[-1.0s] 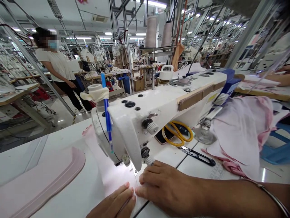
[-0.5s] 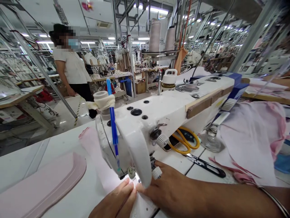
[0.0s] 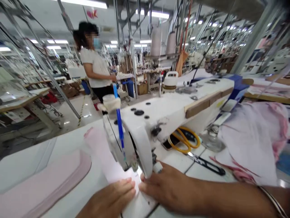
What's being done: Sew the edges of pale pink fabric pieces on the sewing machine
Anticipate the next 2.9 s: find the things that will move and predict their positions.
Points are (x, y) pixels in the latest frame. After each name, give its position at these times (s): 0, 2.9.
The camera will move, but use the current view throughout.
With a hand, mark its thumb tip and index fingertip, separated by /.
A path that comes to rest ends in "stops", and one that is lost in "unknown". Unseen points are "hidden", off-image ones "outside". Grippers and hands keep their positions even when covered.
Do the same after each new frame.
pale pink fabric piece: (113, 170) (127, 179)
right hand: (148, 193)/(143, 191) (150, 199)/(143, 195)

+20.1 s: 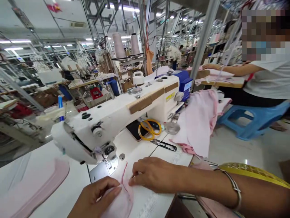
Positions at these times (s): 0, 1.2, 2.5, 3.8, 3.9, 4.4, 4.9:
pale pink fabric piece: (119, 203) (122, 203) (121, 205) (108, 185) (108, 183) (103, 181) (103, 183)
right hand: (140, 183)/(132, 183) (138, 182)/(130, 183) (136, 190)/(133, 190) (122, 179)/(118, 182) (121, 174)/(116, 178) (119, 169)/(115, 173) (121, 169)/(113, 171)

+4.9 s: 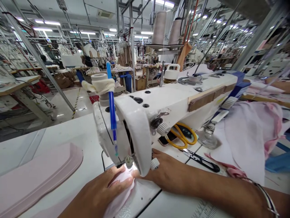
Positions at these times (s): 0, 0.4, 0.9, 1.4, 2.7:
pale pink fabric piece: (121, 189) (122, 195) (124, 184) (120, 175) (115, 180)
left hand: (118, 192)/(130, 180) (113, 199)/(130, 186) (119, 197)/(135, 187) (125, 197)/(139, 191) outside/(130, 195)
right hand: (144, 176)/(133, 176) (145, 185)/(138, 183) (145, 194)/(139, 191) (144, 184)/(137, 184) (143, 186)/(133, 185)

